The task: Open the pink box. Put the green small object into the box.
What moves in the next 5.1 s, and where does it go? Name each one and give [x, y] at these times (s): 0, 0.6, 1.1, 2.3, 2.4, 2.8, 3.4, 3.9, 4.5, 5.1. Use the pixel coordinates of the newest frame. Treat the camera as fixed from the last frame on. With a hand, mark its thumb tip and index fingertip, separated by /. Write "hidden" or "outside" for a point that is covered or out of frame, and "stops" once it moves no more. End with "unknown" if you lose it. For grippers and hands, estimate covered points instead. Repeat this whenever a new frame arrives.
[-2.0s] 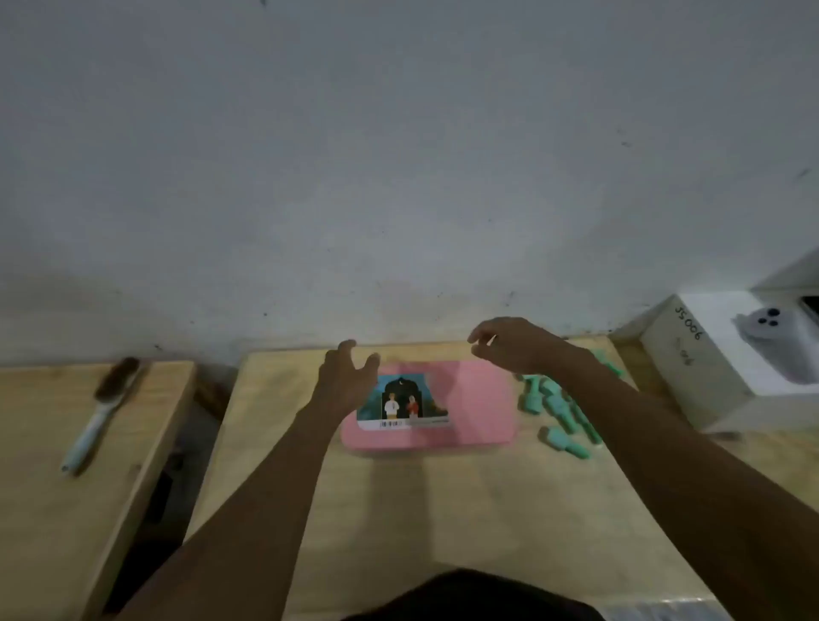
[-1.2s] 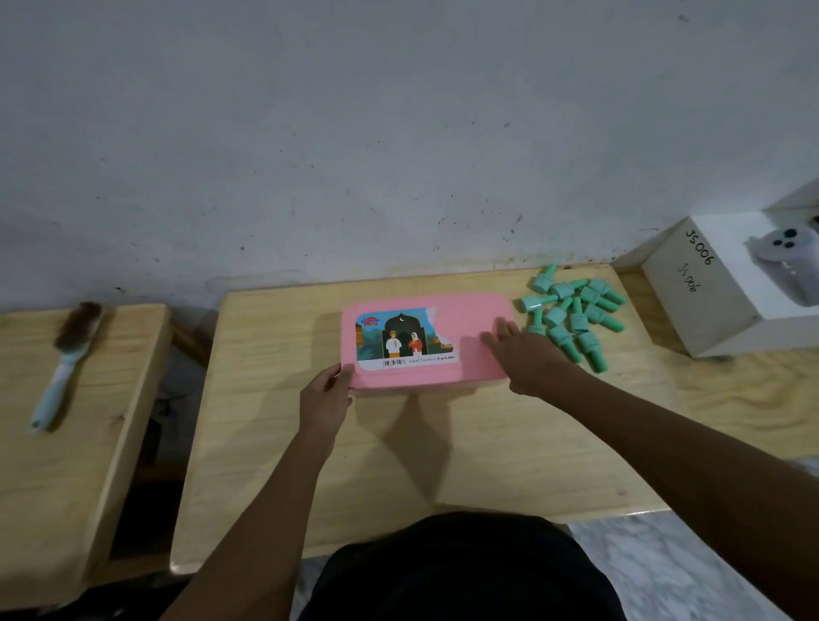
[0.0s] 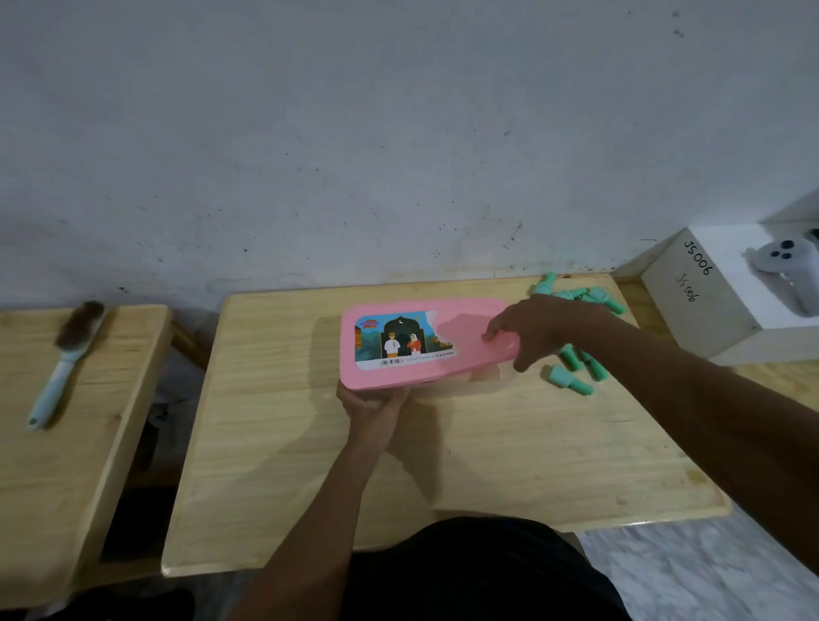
pink box lid with picture label: [429, 342] [419, 272] [331, 319] [290, 397] stops
small green bottle: [568, 380] [568, 380] [568, 380] [568, 380] [568, 380] [568, 380] [568, 382] [576, 374] [556, 325] [484, 316]
small green bottle: [536, 333] [536, 333] [536, 333] [536, 333] [536, 333] [536, 333] [548, 332] [537, 328] [511, 310] [451, 313]
brown wooden stick: hidden [434, 352] hidden [410, 358] stops
left hand: [410, 387]/[352, 370] [340, 331]/[336, 344] [281, 332]/[295, 326] [345, 361]/[352, 366] [346, 361]/[352, 365] [408, 321]/[408, 318] [571, 335]/[546, 317] [546, 340]/[530, 324] [517, 291]/[509, 294] [460, 305]/[450, 301]
right hand: [514, 363]/[482, 330] [447, 283]/[441, 266] [391, 383]/[389, 346] [413, 370]/[417, 381] [417, 371]/[413, 370] [562, 376]/[556, 365] [588, 392]/[588, 378] [597, 365]/[593, 364] [587, 305]/[574, 318] [487, 300]/[493, 307]

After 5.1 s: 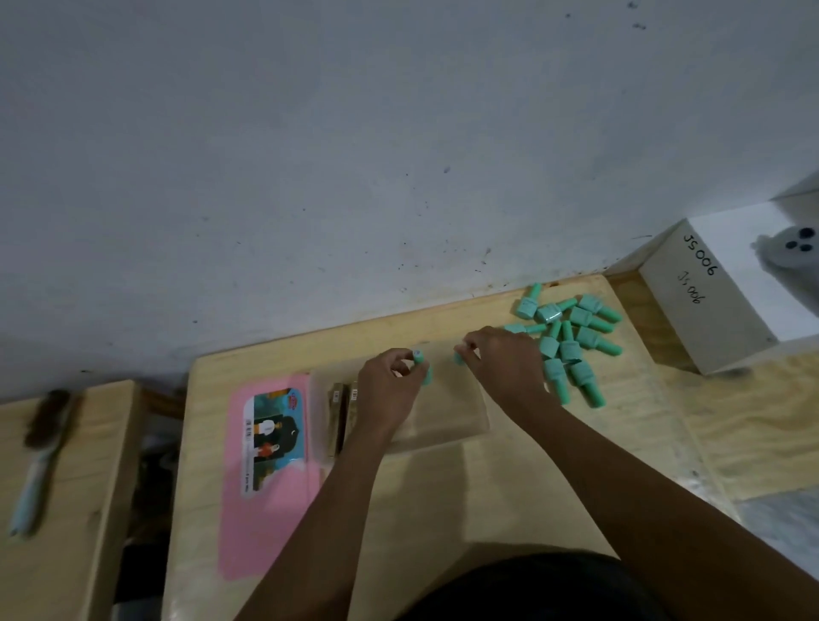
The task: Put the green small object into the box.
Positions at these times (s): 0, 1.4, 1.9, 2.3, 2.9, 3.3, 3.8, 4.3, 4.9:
small green bottle: [421, 365] [442, 358] stops
small green bottle: [557, 379] hidden [557, 375] [549, 377] [545, 376] [451, 344] [439, 367] stops
small green bottle: [586, 382] hidden [587, 381] [589, 377] [594, 365] [502, 348] [464, 366] stops
left hand: [426, 360]/[416, 353] [450, 364]/[435, 353] [575, 390]/[558, 383] [570, 391]/[547, 387] [548, 370]/[544, 368] [449, 340]/[452, 328] [438, 367]/[443, 355] [447, 368]/[450, 352] [450, 367]/[443, 351]
right hand: [460, 343]/[469, 345] [511, 353]/[516, 345] [588, 397]/[598, 391] [602, 390]/[605, 384] [616, 358]/[616, 350] [515, 339]/[515, 325] [477, 370]/[475, 357] [477, 368]/[476, 353] [496, 364]/[494, 349]

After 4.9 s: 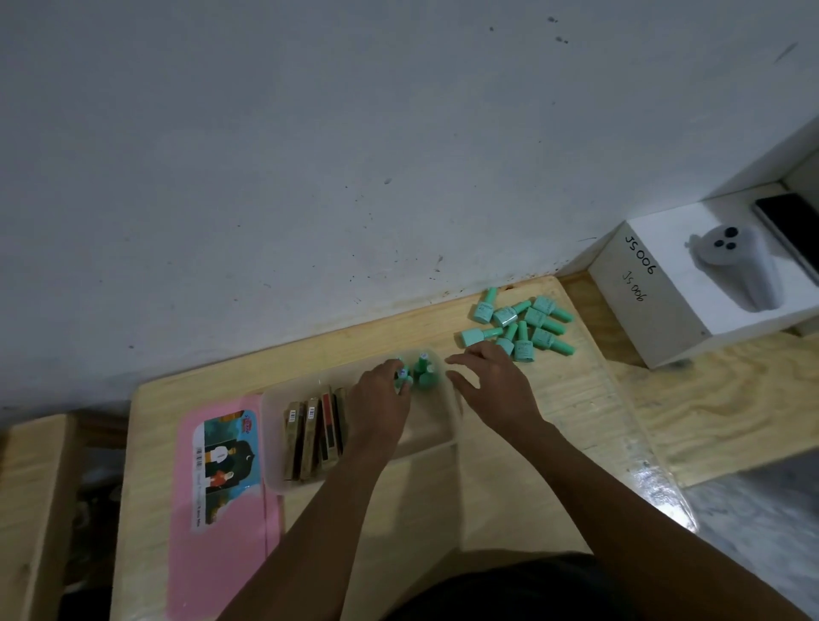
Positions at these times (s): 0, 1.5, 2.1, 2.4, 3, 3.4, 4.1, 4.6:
small green bottle: [480, 335] [478, 310] [413, 338] [396, 373] [402, 391] [403, 390] hidden hidden
small green bottle: [523, 344] [509, 340] [481, 347] [432, 376] [430, 380] [431, 382] hidden hidden
left hand: [408, 378]/[400, 361] [492, 311]/[494, 310] [419, 325]/[414, 332] [398, 364]/[392, 364] [408, 398]/[404, 393] [409, 397]/[407, 391] [447, 360]/[433, 353] [483, 299]/[468, 295]
right hand: [453, 372]/[451, 357] [528, 318]/[534, 332] [491, 332]/[497, 327] [435, 365]/[443, 359] [432, 390]/[440, 379] [431, 392]/[442, 381] [503, 365]/[502, 359] [510, 335]/[517, 340]

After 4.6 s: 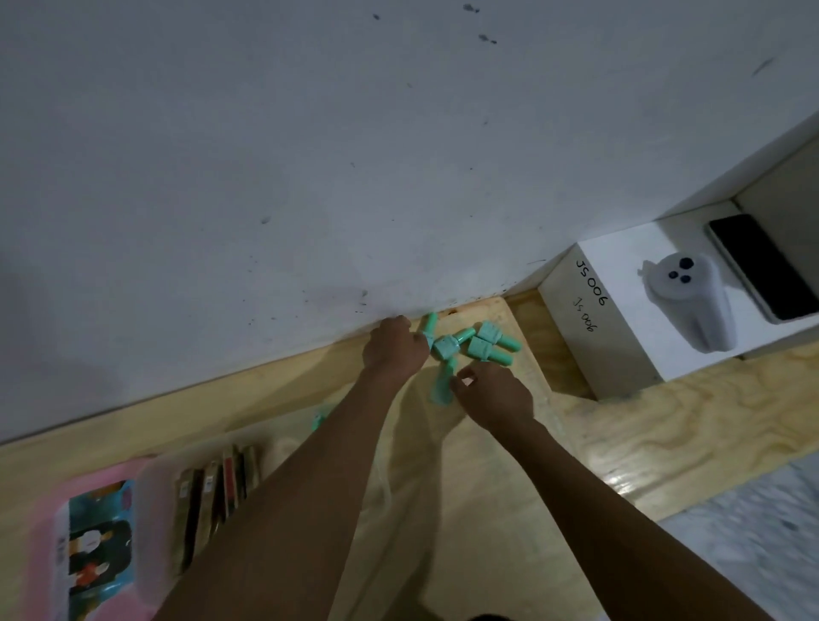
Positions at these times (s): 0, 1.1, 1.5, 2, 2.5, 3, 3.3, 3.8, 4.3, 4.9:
small green bottle: [429, 332] [378, 342] [348, 358] [317, 416] [306, 486] [319, 480] [326, 473] [324, 476] [323, 505] hidden
small green bottle: [444, 382] [394, 395] [394, 390] [399, 417] [352, 477] [353, 463] [356, 469] [355, 472] hidden hidden
left hand: [421, 330]/[406, 322] [389, 345]/[379, 343] [355, 361]/[350, 357] [320, 407]/[324, 409] [318, 478]/[302, 480] [334, 489]/[327, 483] [339, 482]/[336, 475] [335, 479]/[326, 460] [428, 460]/[419, 445] [468, 340]/[437, 327]
right hand: [451, 373]/[459, 374] [405, 400]/[417, 376] [398, 397]/[409, 394] [423, 409]/[416, 425] [355, 476]/[370, 463] [359, 467]/[371, 450] [359, 467]/[367, 445] [361, 468]/[366, 444] [501, 443]/[509, 417] [509, 381]/[510, 365]

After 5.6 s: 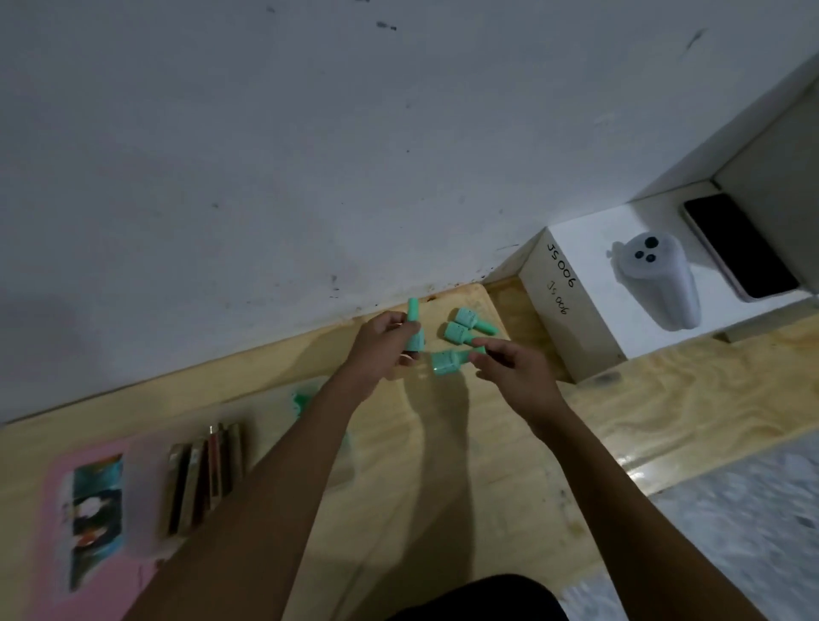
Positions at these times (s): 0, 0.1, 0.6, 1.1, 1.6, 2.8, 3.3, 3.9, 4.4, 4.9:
small green bottle: [413, 327] [399, 338] [275, 438] [278, 481] [302, 466] hidden hidden hidden hidden hidden
small green bottle: [453, 360] [438, 369] [336, 455] [329, 458] [330, 458] hidden hidden hidden hidden hidden
small green bottle: [462, 335] [462, 335] [462, 335] [462, 335] [462, 335] [462, 335] [466, 336] [456, 343] [371, 346] [280, 474]
small green bottle: [475, 321] [475, 321] [475, 321] [475, 321] [475, 321] [475, 321] [477, 322] [476, 326] [426, 380] [334, 479]
left hand: [417, 326]/[416, 326] [402, 334]/[403, 336] [274, 433]/[271, 433] [281, 486]/[273, 487] [307, 480]/[308, 474] [391, 401]/[383, 391] [470, 342]/[455, 307] [453, 350]/[446, 338] [374, 338]/[377, 340] [284, 472]/[269, 473]
right hand: [473, 355]/[471, 342] [459, 365]/[457, 348] [351, 453]/[342, 435] [333, 452]/[326, 439] [346, 455]/[339, 445] [481, 401]/[483, 387] [496, 333]/[498, 322] [492, 331]/[492, 328] [449, 373]/[447, 362] [344, 478]/[335, 461]

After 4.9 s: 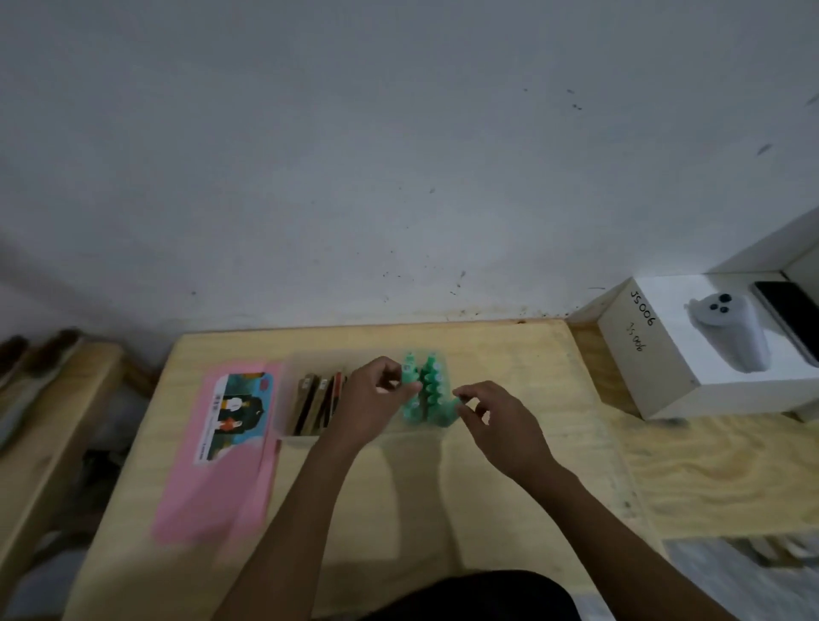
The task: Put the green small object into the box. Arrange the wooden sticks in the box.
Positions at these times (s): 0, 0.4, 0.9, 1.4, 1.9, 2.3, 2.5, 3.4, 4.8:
small green bottle: [411, 389] [409, 408] [416, 409] [417, 405] hidden hidden hidden hidden hidden
small green bottle: [448, 406] [434, 414] stops
brown wooden stick: [349, 403] [349, 403] [349, 403] [349, 403] [349, 403] [349, 403] [347, 404] [336, 413] [350, 401]
wooden stick with red stripe: [337, 396] [337, 396] [337, 396] [337, 396] [337, 396] [337, 396] [333, 397] [317, 401] [339, 397]
left hand: [420, 382]/[406, 382] [421, 406]/[410, 405] [425, 417]/[417, 415] [430, 421]/[424, 416] [376, 391]/[375, 390] [273, 402]/[280, 411] [276, 401]/[283, 404] [278, 397]/[282, 397] [275, 397]/[274, 394]
right hand: [457, 406]/[451, 393] [446, 410]/[443, 412] [455, 401]/[451, 402] [449, 404]/[445, 403] [433, 395]/[430, 394] [346, 408]/[340, 403] [317, 399]/[309, 389] [318, 405]/[305, 392] [325, 398]/[339, 406]

